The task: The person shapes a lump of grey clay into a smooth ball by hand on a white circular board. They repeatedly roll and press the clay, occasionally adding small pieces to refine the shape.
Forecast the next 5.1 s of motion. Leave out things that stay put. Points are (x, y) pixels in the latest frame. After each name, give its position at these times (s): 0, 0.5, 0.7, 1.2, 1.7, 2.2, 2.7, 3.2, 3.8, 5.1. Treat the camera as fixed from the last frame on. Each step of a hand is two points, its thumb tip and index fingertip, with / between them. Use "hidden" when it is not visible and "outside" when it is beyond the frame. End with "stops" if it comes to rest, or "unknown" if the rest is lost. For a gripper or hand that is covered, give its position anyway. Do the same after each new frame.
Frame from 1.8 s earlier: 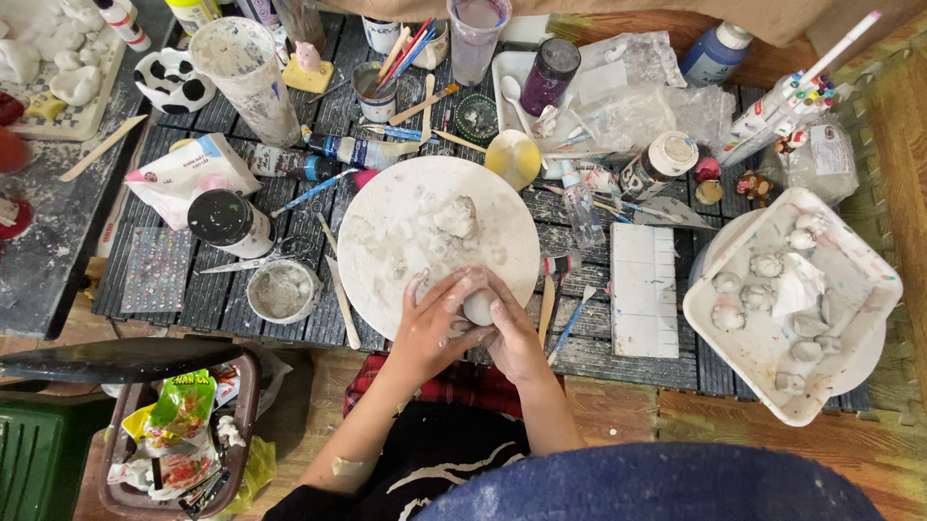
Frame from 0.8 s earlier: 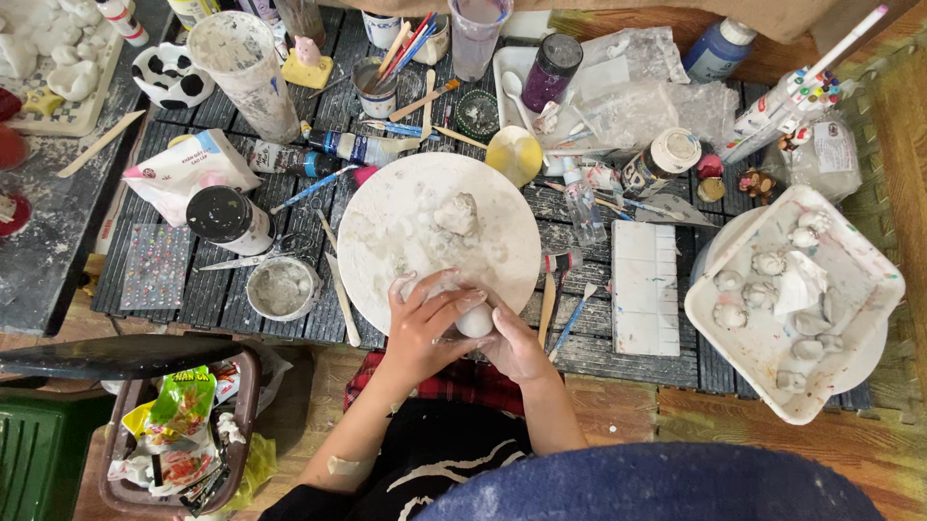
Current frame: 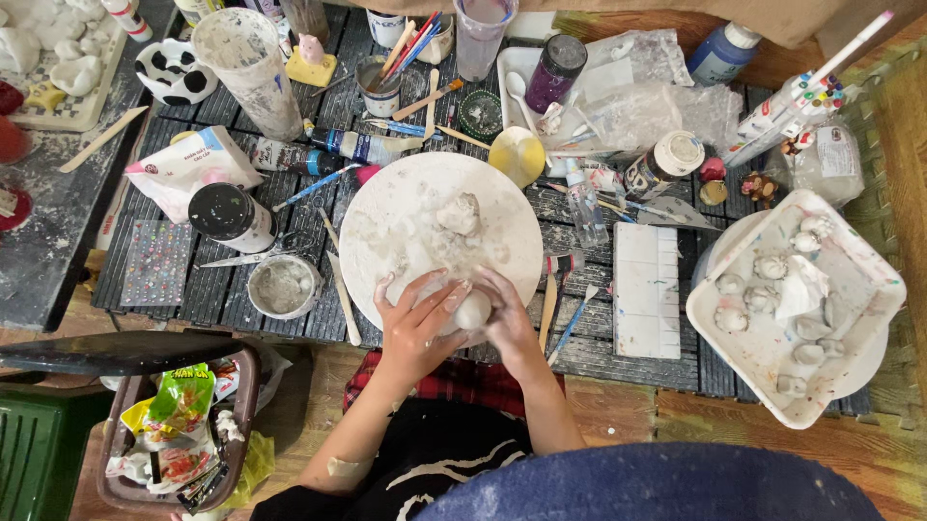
smooth grey clay ball: (472, 310) (481, 306) (455, 315) (475, 329) (487, 320) (500, 312) (514, 317) (466, 301) (421, 287) (422, 286)
left hand: (473, 330)/(466, 290) (402, 322)/(444, 257) (445, 279)/(471, 265) (431, 327)/(470, 255) (477, 307)/(521, 272) (473, 309)/(505, 250) (469, 360)/(511, 274) (511, 368)/(526, 280) (425, 287)/(424, 270) (379, 268)/(407, 243)
right hand: (491, 327)/(480, 276) (474, 320)/(486, 268) (471, 344)/(493, 273) (454, 349)/(478, 270) (463, 353)/(485, 281) (503, 329)/(543, 234) (522, 323)/(557, 221) (553, 303)/(545, 226) (502, 247)/(496, 208) (451, 204)/(463, 178)

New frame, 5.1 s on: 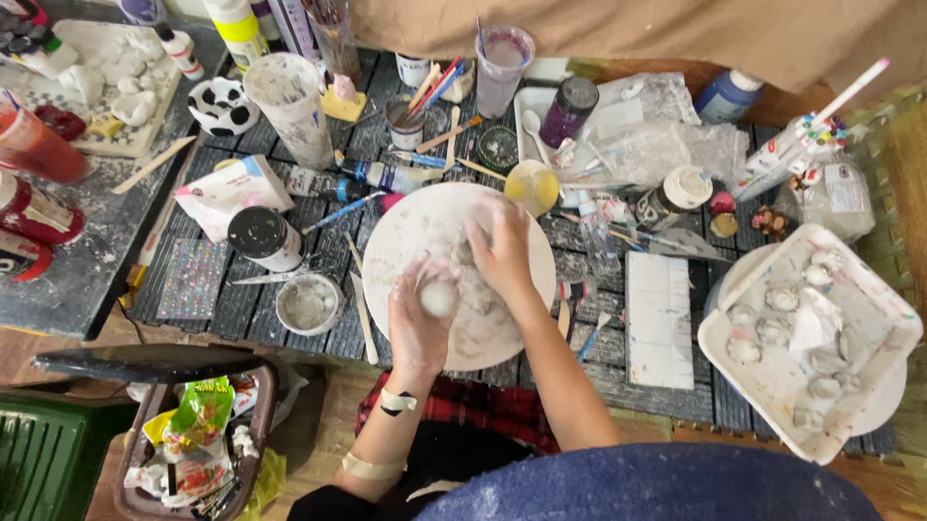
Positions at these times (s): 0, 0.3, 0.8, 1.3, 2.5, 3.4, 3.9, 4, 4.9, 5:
smooth grey clay ball: (437, 298) (437, 304) (467, 304) (505, 308) (534, 331) (537, 345) (531, 336) (532, 337) (522, 332) (523, 331)
rough grey clay lump: (479, 223) (475, 229) (495, 240) stops
left hand: (397, 279)/(424, 256) (403, 277)/(437, 265) (424, 295)/(450, 251) (505, 342)/(498, 292) (533, 342)/(540, 319) (541, 351)/(550, 328) (539, 348)/(541, 319) (543, 350)/(542, 316) (533, 353)/(519, 302) (534, 349)/(520, 300)
right hand: (467, 220)/(479, 196) (468, 234)/(469, 208) (453, 328)/(468, 278) (534, 287)/(493, 280) (530, 343)/(539, 305) (556, 339)/(542, 314) (564, 344)/(540, 305) (541, 348)/(542, 304) (535, 342)/(534, 308) (544, 341)/(534, 306)

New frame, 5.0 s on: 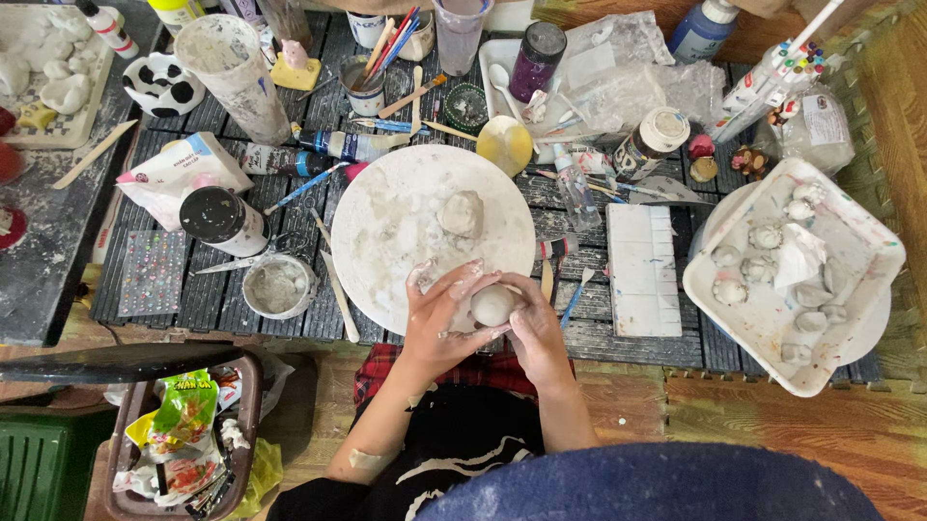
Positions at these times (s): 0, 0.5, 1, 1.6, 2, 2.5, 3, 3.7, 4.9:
smooth grey clay ball: (492, 305) (487, 296) (496, 303) (494, 302) (498, 306) (488, 315) (495, 317) (500, 316) (512, 320)
left hand: (503, 322)/(482, 274) (503, 315)/(454, 266) (515, 322)/(472, 270) (509, 322)/(484, 278) (511, 333)/(496, 279) (508, 351)/(500, 290) (507, 350)/(497, 289) (516, 358)/(481, 270) (516, 365)/(506, 282)
right hand: (513, 314)/(503, 279) (507, 305)/(500, 274) (524, 291)/(486, 274) (523, 302)/(491, 272) (518, 304)/(479, 295) (519, 311)/(479, 292) (524, 293)/(475, 300) (543, 294)/(487, 292) (566, 252)/(506, 232)

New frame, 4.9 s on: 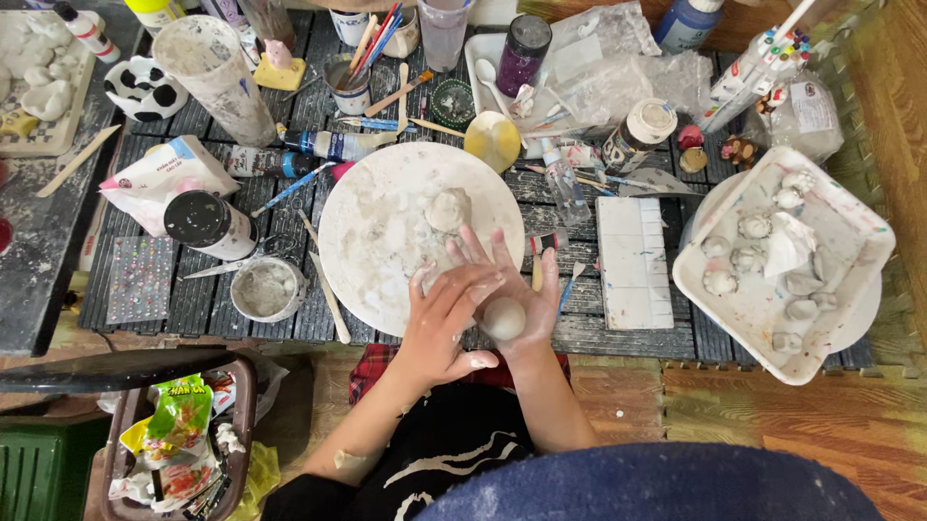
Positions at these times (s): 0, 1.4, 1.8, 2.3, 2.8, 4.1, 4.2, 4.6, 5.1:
smooth grey clay ball: (503, 318) (520, 318) (506, 313) (508, 309) (511, 305) (487, 289) (488, 289) (483, 293) (478, 294)
left hand: (506, 363)/(495, 280) (545, 319)/(548, 284) (542, 313)/(545, 281) (569, 314)/(570, 269) (526, 338)/(520, 280) (505, 328)/(468, 261) (508, 334)/(457, 256) (500, 315)/(459, 256) (492, 326)/(465, 250)
right hand: (556, 249)/(495, 230) (570, 260)/(528, 230) (536, 261)/(485, 240) (543, 260)/(484, 233) (534, 253)/(484, 228) (514, 284)/(472, 274) (514, 285)/(467, 278) (522, 285)/(475, 273) (510, 292)/(462, 277)

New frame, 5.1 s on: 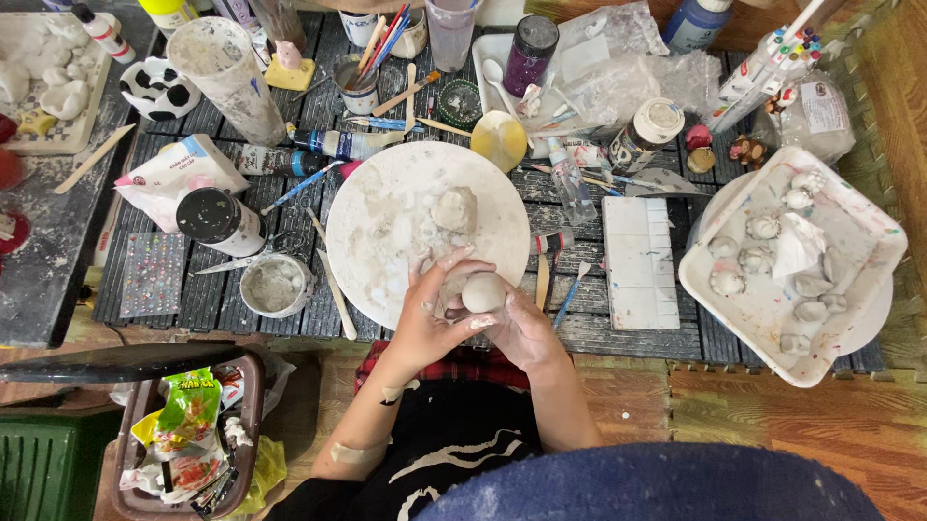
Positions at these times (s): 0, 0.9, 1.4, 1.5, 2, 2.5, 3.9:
smooth grey clay ball: (484, 292) (483, 287) (481, 292) (481, 294) (474, 300) (479, 288) (494, 274)
left hand: (498, 325)/(471, 249) (499, 317)/(470, 264) (489, 310)/(475, 275) (486, 310)/(474, 275) (481, 318)/(477, 286) (486, 319)/(443, 266) (469, 343)/(436, 262)
right hand: (515, 291)/(468, 275) (510, 286)/(469, 272) (515, 302)/(485, 266) (493, 301)/(480, 264) (482, 315)/(482, 273) (485, 305)/(487, 266) (490, 292)/(497, 259)

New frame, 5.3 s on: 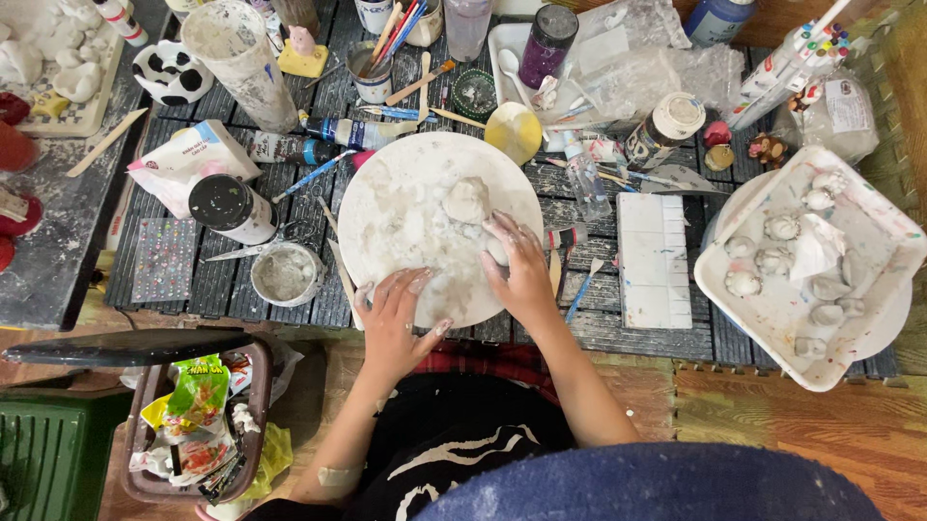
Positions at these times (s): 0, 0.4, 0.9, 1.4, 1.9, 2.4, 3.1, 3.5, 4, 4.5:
rough grey clay lump: (465, 200) (465, 200) (465, 200) (465, 200) (465, 200) (442, 210) (435, 213) stops
left hand: (450, 320)/(427, 275) (450, 320)/(425, 276) (449, 317)/(426, 274) (449, 318)/(428, 275) (442, 317)/(421, 276) (464, 312)/(445, 281) (423, 293)/(413, 265) (441, 281)/(411, 254) (443, 291)/(432, 263) (422, 238)/(407, 194)
right hand: (482, 254)/(488, 222) (514, 242)/(526, 204) (454, 235)/(478, 179) (444, 228)/(462, 163) (470, 199)/(475, 160) (455, 219)/(432, 186) (451, 226)/(431, 198) (453, 221)/(434, 192) (454, 223)/(436, 197) (458, 230)/(440, 190)

